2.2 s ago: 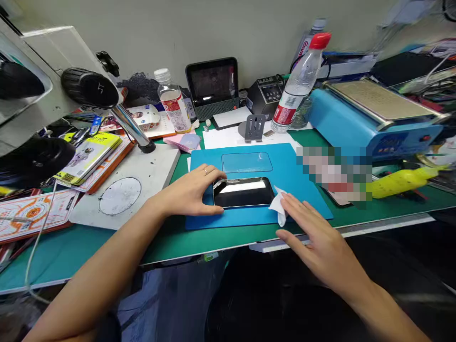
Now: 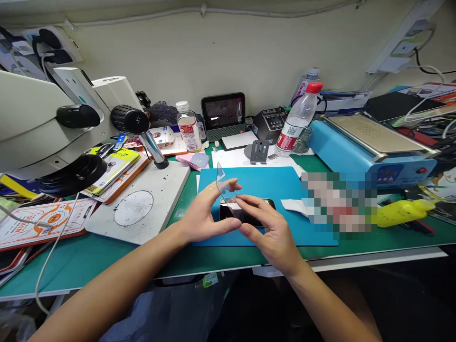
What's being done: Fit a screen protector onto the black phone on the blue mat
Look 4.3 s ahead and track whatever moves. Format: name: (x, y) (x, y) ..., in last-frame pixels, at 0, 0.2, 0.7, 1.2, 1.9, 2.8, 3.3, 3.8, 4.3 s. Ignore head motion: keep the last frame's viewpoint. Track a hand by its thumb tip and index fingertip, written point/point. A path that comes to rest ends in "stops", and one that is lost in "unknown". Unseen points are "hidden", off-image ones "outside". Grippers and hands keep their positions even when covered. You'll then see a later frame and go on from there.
clear glass screen protector: (223, 184) (235, 188) (251, 198) (250, 204) (251, 207) (251, 210) stops
left hand: (243, 222)/(241, 182) (240, 217)/(238, 172) (237, 216)/(244, 181) (236, 221)/(243, 179) (241, 227)/(246, 191) (233, 229)/(229, 196) (228, 226)/(226, 200) stops
right hand: (238, 226)/(234, 202) (259, 222)/(258, 187) (273, 225)/(262, 210) (267, 221)/(256, 203) (272, 224)/(264, 215) (270, 221)/(265, 193) (269, 223)/(263, 195) (269, 224)/(263, 194) (270, 227)/(263, 196)

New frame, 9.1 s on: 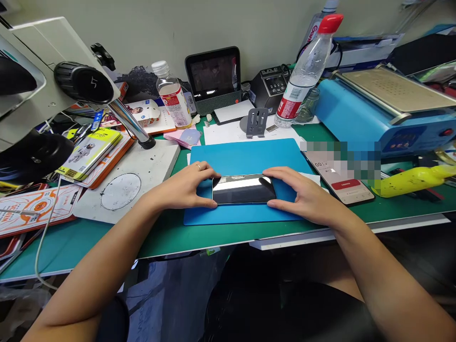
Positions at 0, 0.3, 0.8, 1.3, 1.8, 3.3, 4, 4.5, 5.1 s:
white cleaning wipe: (312, 180) (312, 180) (312, 180) (312, 180) (312, 180) (301, 186) (215, 197) (217, 186) (222, 184)
left hand: (219, 204)/(221, 179) (220, 205)/(221, 179) (221, 204)/(222, 178) (222, 206)/(220, 181) (222, 206)/(220, 181) (217, 206)/(218, 181) (206, 165)/(210, 173) (206, 165)/(210, 174) (209, 170)/(215, 174)
right hand: (268, 202)/(261, 174) (268, 201)/(262, 175) (269, 200)/(263, 174) (269, 201)/(262, 171) (267, 201)/(263, 169) (299, 195)/(294, 177) (217, 209)/(206, 202) (193, 228)/(206, 191) (197, 221)/(214, 185)

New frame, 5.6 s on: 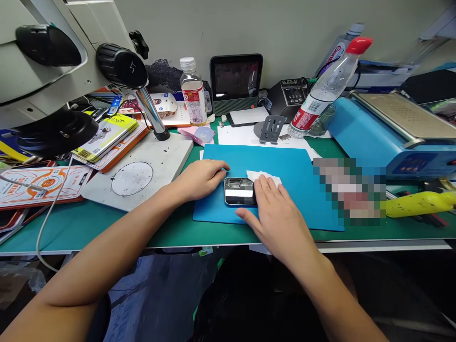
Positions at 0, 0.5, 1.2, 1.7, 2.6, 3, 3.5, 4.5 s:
white cleaning wipe: (264, 181) (256, 193) (257, 183) (255, 180) (252, 175) (251, 180) (257, 177) (264, 177)
left hand: (225, 171)/(229, 171) (229, 171)/(230, 174) (232, 177)/(232, 181) (235, 179)/(235, 181) (237, 208)/(236, 182) (238, 208)/(235, 182) (235, 215)/(225, 180) (232, 211)/(217, 186)
right hand: (235, 209)/(255, 178) (236, 230)/(247, 195) (236, 211)/(248, 188) (235, 207)/(247, 190) (239, 196)/(249, 189) (243, 196)/(245, 191) (259, 185)/(256, 188) (264, 186)/(258, 183)

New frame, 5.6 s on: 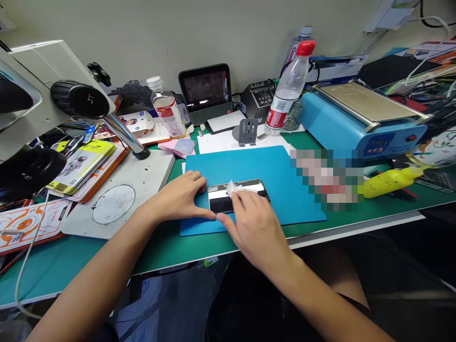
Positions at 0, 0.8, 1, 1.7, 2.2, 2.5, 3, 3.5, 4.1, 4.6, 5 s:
white cleaning wipe: (234, 190) (263, 195) (262, 198) (262, 198) (231, 192) (234, 200) (266, 202) (263, 207) (253, 200) (251, 194) (253, 201)
right hand: (218, 214)/(229, 198) (251, 217)/(252, 200) (250, 220)/(253, 204) (257, 222)/(252, 204) (215, 218)/(223, 200) (227, 221)/(229, 206) (257, 227)/(258, 205) (257, 237)/(255, 211) (246, 225)/(251, 199) (247, 212)/(250, 197) (251, 210)/(251, 208)

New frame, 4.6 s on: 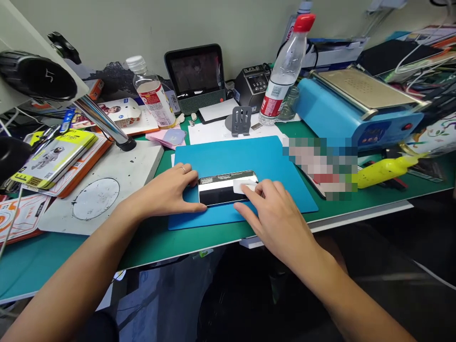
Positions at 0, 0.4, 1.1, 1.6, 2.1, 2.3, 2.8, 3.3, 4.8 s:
white cleaning wipe: (244, 186) (245, 193) (199, 180) (238, 179) (253, 179) (248, 172) (249, 171) (251, 182) (250, 186)
left hand: (207, 207)/(193, 191) (207, 207)/(196, 188) (203, 205)/(205, 164) (206, 208)/(207, 177) stops
right hand: (238, 205)/(242, 189) (243, 202)/(243, 200) (198, 190)/(203, 194) (240, 187)/(237, 181) (245, 202)/(252, 183) (240, 190)/(247, 175) (243, 187)/(247, 176) (245, 203)/(251, 184) (238, 209)/(246, 187)

